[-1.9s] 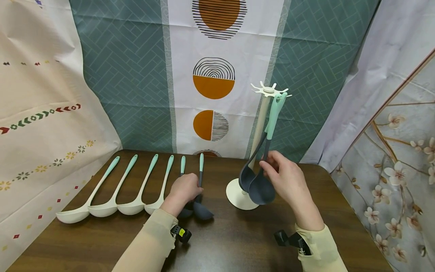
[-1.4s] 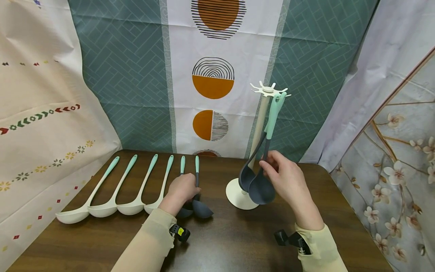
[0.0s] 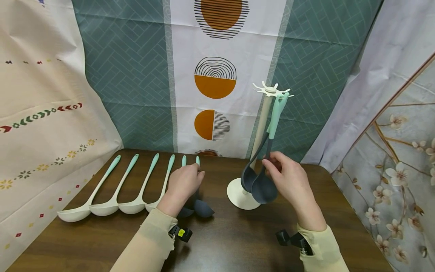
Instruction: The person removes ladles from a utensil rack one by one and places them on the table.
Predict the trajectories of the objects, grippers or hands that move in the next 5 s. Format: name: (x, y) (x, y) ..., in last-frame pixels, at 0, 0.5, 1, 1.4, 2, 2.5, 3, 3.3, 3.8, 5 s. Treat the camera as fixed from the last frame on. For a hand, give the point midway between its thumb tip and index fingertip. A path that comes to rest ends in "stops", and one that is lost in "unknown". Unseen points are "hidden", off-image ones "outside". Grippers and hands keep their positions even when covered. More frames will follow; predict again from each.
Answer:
dark gray ladle with mint handle: (268, 153) (268, 154) (269, 152) (269, 152) (269, 152) (269, 152) (269, 152) (269, 152) (266, 151) (256, 151)
left hand: (199, 175) (203, 171) (207, 166) (215, 164) (228, 165) stops
right hand: (262, 162) (263, 161) (270, 152) (274, 142) (268, 140) (264, 143) (258, 146) (265, 141) (260, 149) (249, 150)

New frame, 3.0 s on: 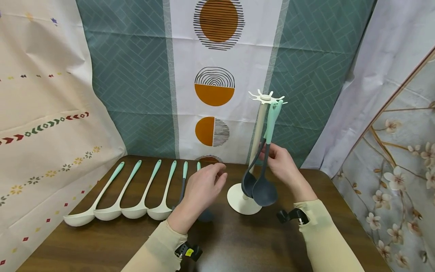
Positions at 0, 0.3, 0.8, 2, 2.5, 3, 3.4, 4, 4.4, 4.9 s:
dark gray ladle with mint handle: (266, 157) (266, 157) (263, 156) (254, 156) (258, 158) stops
dark gray ladle with mint handle: (257, 156) (257, 156) (257, 156) (257, 156) (262, 150) (263, 149) (264, 150) (264, 150) (265, 151) (267, 154)
left hand: (223, 173) (222, 171) (223, 172) (225, 172) (234, 174) (246, 175) (255, 176) stops
right hand: (256, 152) (263, 147) (258, 154) (247, 155) (255, 150) (258, 153) (259, 154) (260, 154) (262, 154) (264, 155)

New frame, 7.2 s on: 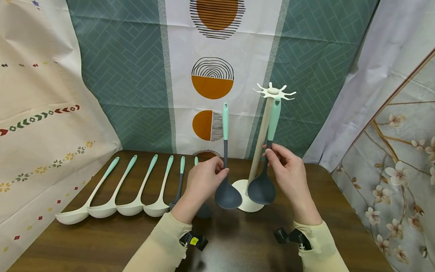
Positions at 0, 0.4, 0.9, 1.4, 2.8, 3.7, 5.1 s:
dark gray ladle with mint handle: (226, 156) (223, 164) (220, 171) (217, 177) (211, 188) (218, 202) (218, 202)
dark gray ladle with mint handle: (268, 152) (267, 152) (266, 153) (266, 153) (259, 151) (266, 153) (266, 153)
left hand: (224, 171) (220, 177) (216, 184) (213, 188) (209, 193) (217, 175) (219, 168)
right hand: (264, 149) (264, 149) (263, 150) (262, 150) (261, 150) (269, 139) (257, 140)

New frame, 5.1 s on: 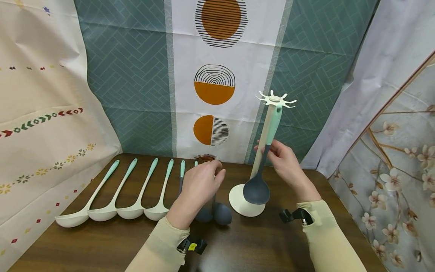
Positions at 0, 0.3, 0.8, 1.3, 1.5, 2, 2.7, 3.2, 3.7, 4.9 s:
dark gray ladle with mint handle: (265, 155) (265, 155) (265, 155) (265, 155) (265, 155) (265, 155) (265, 155) (265, 155) (329, 165) (326, 166)
white utensil rack: (260, 150) (263, 152) (275, 155) (286, 156) (291, 158) (308, 161) (314, 163) stops
left hand: (221, 172) (221, 172) (221, 173) (224, 175) (224, 175) (237, 174) (277, 167) (293, 167) (298, 167) (298, 174)
right hand: (257, 145) (262, 146) (273, 148) (283, 150) (289, 152) (306, 156) (312, 159) stops

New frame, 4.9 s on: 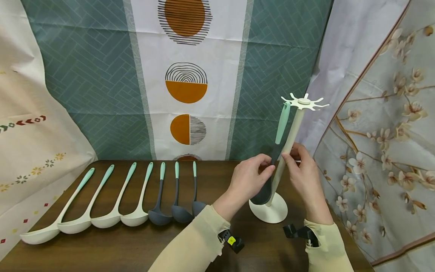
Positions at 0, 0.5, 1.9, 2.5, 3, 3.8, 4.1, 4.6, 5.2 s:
dark gray ladle with mint handle: (274, 155) (272, 155) (243, 161) (232, 166) (225, 174) (219, 182) (216, 186) (214, 189) (214, 191)
left hand: (271, 166) (269, 166) (242, 170) (230, 173) (223, 179) (217, 187) (214, 190) (212, 194) (211, 195)

